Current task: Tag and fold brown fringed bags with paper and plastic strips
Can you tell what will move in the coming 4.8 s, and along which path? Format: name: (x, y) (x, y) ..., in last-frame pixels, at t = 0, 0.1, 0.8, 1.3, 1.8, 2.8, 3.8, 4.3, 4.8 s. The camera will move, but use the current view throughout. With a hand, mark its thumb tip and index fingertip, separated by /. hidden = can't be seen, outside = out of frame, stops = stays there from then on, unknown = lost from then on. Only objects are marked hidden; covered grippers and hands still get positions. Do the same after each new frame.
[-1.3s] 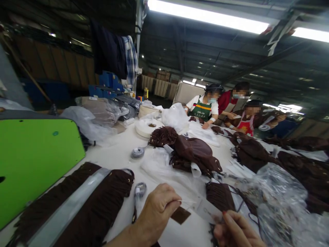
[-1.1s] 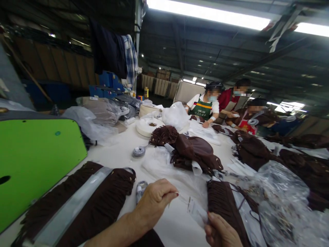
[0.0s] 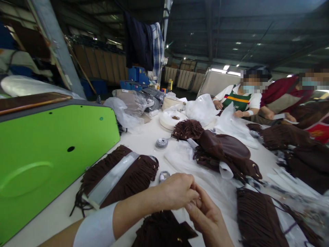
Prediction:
brown fringed bag: (163, 233) (163, 233) (158, 227) (153, 226) (153, 228) (153, 228) (152, 224) (153, 227) (149, 224)
left hand: (192, 193)/(193, 195) (185, 184)/(185, 187) (157, 204)/(161, 203) (156, 210)/(161, 202) (162, 208)/(162, 201) (161, 212)/(159, 203) (152, 200)/(153, 203) (153, 202)/(152, 207) (148, 197)/(152, 200)
right hand: (187, 201)/(186, 183) (184, 198)/(182, 189) (170, 196)/(167, 200) (164, 197)/(161, 203) (165, 203)/(163, 207) (164, 202)/(164, 209) (167, 199)/(160, 197) (166, 205)/(155, 205) (160, 201)/(156, 206)

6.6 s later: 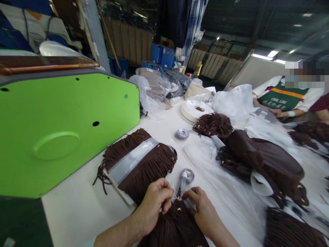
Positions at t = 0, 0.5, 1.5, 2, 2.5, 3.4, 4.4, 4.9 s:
brown fringed bag: (176, 228) (174, 233) (174, 233) (174, 233) (174, 233) (181, 231) outside outside
translucent white label tag: hidden (190, 204) (184, 222) (176, 212) (176, 219) (144, 219) (153, 209) (153, 209)
brown cardboard hang tag with string: hidden (195, 201) (174, 218) (169, 207) (158, 211) (137, 220) (146, 209) (146, 209)
coiled strap wrapped in plastic: (187, 176) (187, 176) (187, 176) (187, 176) (187, 176) (197, 189) (222, 233) (205, 228)
left hand: (173, 192)/(170, 193) (174, 194)/(173, 196) (173, 207)/(168, 214) unknown
right hand: (194, 210)/(182, 200) (196, 193)/(190, 185) (180, 209)/(181, 204) (176, 201)/(179, 201) (179, 203)/(180, 200) (198, 193)/(190, 189) (203, 239)/(204, 227) (186, 239)/(192, 227)

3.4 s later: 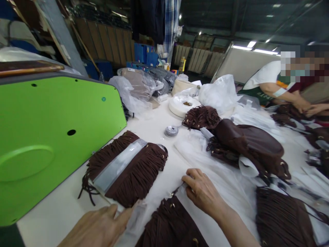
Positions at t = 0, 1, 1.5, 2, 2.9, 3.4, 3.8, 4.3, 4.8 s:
brown fringed bag: (171, 228) (203, 241) (195, 242) (190, 241) (197, 241) outside outside outside (197, 246)
translucent white label tag: (136, 222) (138, 210) stops
brown cardboard hang tag with string: (126, 225) (130, 212) stops
coiled strap wrapped in plastic: (187, 183) (208, 221) (193, 220) (188, 229) (186, 233) hidden hidden hidden hidden
left hand: (118, 220)/(136, 207) (186, 242)/outside unknown
right hand: (190, 187)/(182, 183) (195, 231)/(195, 219) (179, 234)/(185, 221) (186, 243)/(177, 236) (185, 231)/(176, 221) (175, 239)/(175, 227) (180, 241)/(180, 237) (177, 233)/(176, 235) (185, 235)/(177, 228)

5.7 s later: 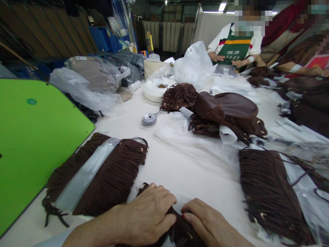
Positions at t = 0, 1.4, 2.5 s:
brown fringed bag: (177, 232) (168, 236) outside
left hand: (167, 216)/(171, 214) (167, 219)/(158, 218) outside
right hand: (184, 212)/(181, 221) (189, 211)/(190, 228) outside

